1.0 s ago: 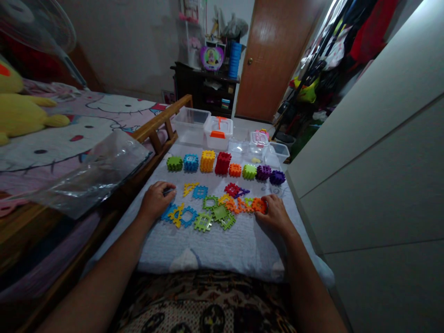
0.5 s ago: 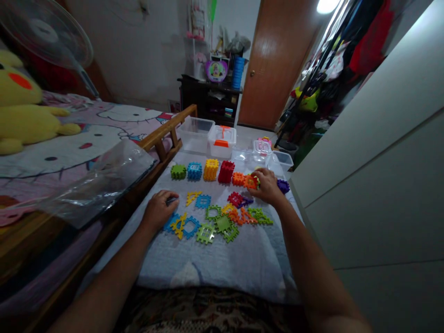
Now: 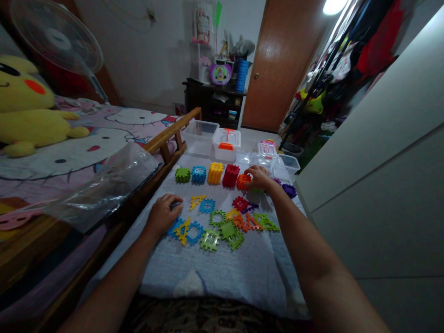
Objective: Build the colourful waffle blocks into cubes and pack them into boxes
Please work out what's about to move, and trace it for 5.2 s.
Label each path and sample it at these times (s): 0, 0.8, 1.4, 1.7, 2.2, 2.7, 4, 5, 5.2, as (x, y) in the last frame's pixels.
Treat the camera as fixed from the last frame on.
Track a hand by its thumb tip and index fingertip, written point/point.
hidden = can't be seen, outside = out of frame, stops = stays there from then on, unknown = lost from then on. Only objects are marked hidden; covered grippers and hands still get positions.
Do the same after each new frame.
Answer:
red square waffle tile: (240, 203) (240, 203) (240, 201) (242, 183) (233, 167) stops
right hand: (245, 186)/(244, 175) (243, 209)/(245, 199) (243, 208)/(243, 197) (246, 190)/(246, 178) (237, 173)/(236, 161) (236, 178)/(236, 161) (247, 200)/(243, 191) (244, 222)/(234, 210) (241, 222)/(230, 210)

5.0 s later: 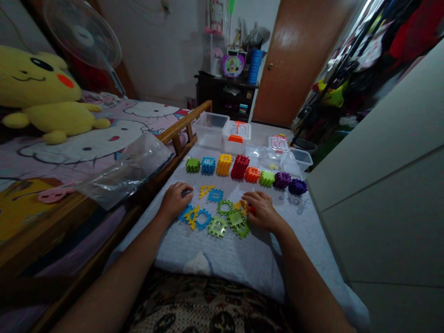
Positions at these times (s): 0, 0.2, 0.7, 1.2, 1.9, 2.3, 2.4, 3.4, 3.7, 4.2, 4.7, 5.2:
yellow square waffle tile: (241, 205) (240, 204) (247, 195) (242, 198) (261, 181) (232, 198) (231, 199) (227, 157) stops
solid green waffle tile: (235, 218) (235, 218) (235, 218) (235, 218) (235, 218) (235, 218) (235, 218) (235, 218) (235, 218) (235, 218) (238, 209) (240, 208)
left hand: (191, 193)/(192, 192) (192, 194)/(193, 192) (192, 194)/(192, 192) (192, 194)/(192, 193) (190, 191)/(191, 188) (220, 204)/(223, 190) (224, 210)/(228, 191) (224, 162)/(228, 151) (224, 162)/(228, 153) (224, 179)/(233, 167) (223, 215)/(231, 204) (225, 214)/(232, 200)
right hand: (251, 213)/(241, 201) (248, 213)/(238, 201) (251, 196)/(249, 198) (239, 202)/(241, 195) (261, 185)/(263, 183) (230, 205)/(233, 196) (229, 206)/(233, 196) (250, 198)/(249, 190) (251, 199)/(250, 190) (240, 216)/(240, 205) (245, 204)/(240, 205) (245, 214)/(239, 203)

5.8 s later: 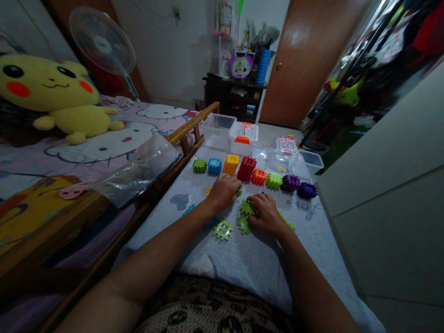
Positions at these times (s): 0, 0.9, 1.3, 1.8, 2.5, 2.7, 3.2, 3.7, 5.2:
solid green waffle tile: (247, 208) (234, 204) (234, 201) (234, 203) (198, 162) stops
yellow triangular waffle piece: (197, 220) (197, 220) (197, 220) (197, 220) (197, 220) (197, 220) (197, 220) (197, 220) (195, 202)
left hand: (236, 192)/(238, 192) (232, 214)/(238, 195) (232, 208)/(235, 195) (232, 211)/(233, 201) (196, 167)/(198, 158) (198, 168)/(202, 160) (197, 171)/(202, 155) (217, 208)/(224, 199) (198, 209)/(202, 195)
right hand: (251, 216)/(247, 201) (246, 206)/(246, 189) (254, 202)/(252, 192) (254, 202)/(252, 192) (256, 201)/(255, 190) (256, 201)/(255, 191) (256, 201)/(255, 191) (253, 203)/(250, 197) (253, 204)/(249, 198)

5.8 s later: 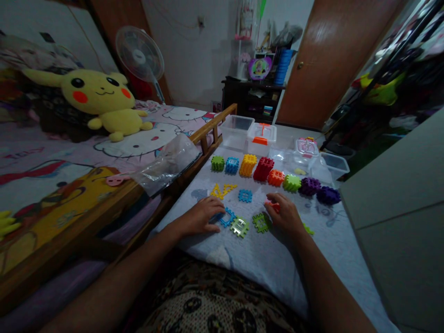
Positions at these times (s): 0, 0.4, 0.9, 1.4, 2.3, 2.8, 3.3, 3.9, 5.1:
blue waffle tile with round hole: (226, 217) (228, 217) (233, 204) (234, 204) (246, 194) stops
solid blue waffle tile: hidden hidden hidden hidden hidden (211, 210) (226, 207) (227, 205) (248, 194)
left hand: (220, 231)/(225, 217) (222, 221)/(224, 220) (231, 200)/(235, 197) (234, 214)/(235, 201) (244, 203)/(247, 188) (203, 216)/(215, 208) (221, 207)/(229, 202) (225, 213)/(227, 203) (246, 203)/(247, 191)

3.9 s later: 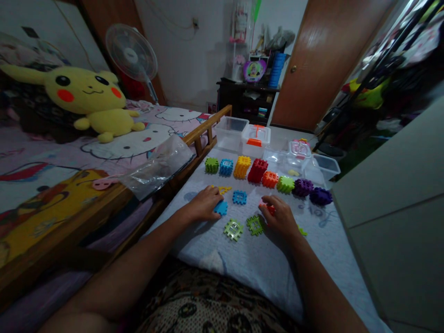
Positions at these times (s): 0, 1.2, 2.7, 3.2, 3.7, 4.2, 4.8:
green waffle tile with window pattern: (233, 230) (233, 230) (233, 230) (233, 230) (236, 224) (243, 204) (242, 204)
blue waffle tile with window pattern: (239, 199) (242, 200) (228, 165) hidden hidden hidden hidden
blue waffle tile with round hole: (239, 196) (242, 198) (228, 163) hidden hidden hidden hidden
solid blue waffle tile: (221, 208) (242, 196) (228, 161) stops
left hand: (219, 216)/(221, 206) (240, 205)/(241, 193) (225, 168)/(230, 159) (234, 193)/(240, 185) (235, 235)/(242, 222) (243, 207)/(247, 200) (231, 198)/(239, 193)
right hand: (264, 207)/(260, 202) (265, 206)/(261, 202) (266, 206)/(262, 201) (273, 203)/(267, 198) (294, 197)/(289, 192) (264, 211)/(261, 208) (255, 225)/(254, 217)

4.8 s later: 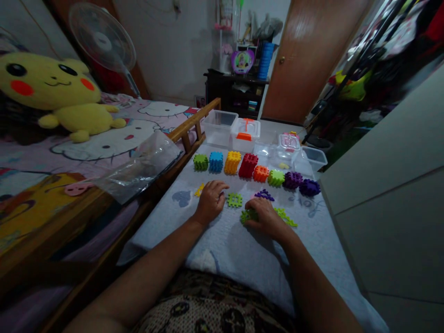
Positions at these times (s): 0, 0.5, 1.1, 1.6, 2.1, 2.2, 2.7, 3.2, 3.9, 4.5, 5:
green waffle tile with window pattern: (234, 201) (234, 201) (234, 201) (234, 201) (234, 201) (234, 201) (234, 201) (234, 203) (235, 202) (199, 160) (202, 157)
green waffle tile with square hole: (248, 217) (248, 215) (246, 218) (234, 216) (236, 216) (236, 215) (234, 200) (235, 200) (235, 199) (199, 157) (202, 154)
left hand: (222, 195)/(230, 190) (206, 185)/(210, 181) (207, 186)/(212, 183) (209, 185)/(213, 183) (208, 187)/(214, 184) (208, 187)/(213, 184) (210, 187)/(214, 184) (237, 214)/(241, 194) (232, 207)/(236, 198) (196, 164)/(198, 155) (197, 161)/(202, 154)
right hand: (247, 220)/(246, 213) (245, 217)/(245, 215) (246, 226)/(251, 214) (239, 215)/(239, 202) (233, 227)/(238, 214) (235, 224)/(238, 211) (235, 208)/(234, 195) (246, 201)/(245, 184) (292, 185)/(294, 178) (275, 189)/(275, 184) (274, 189)/(273, 185)

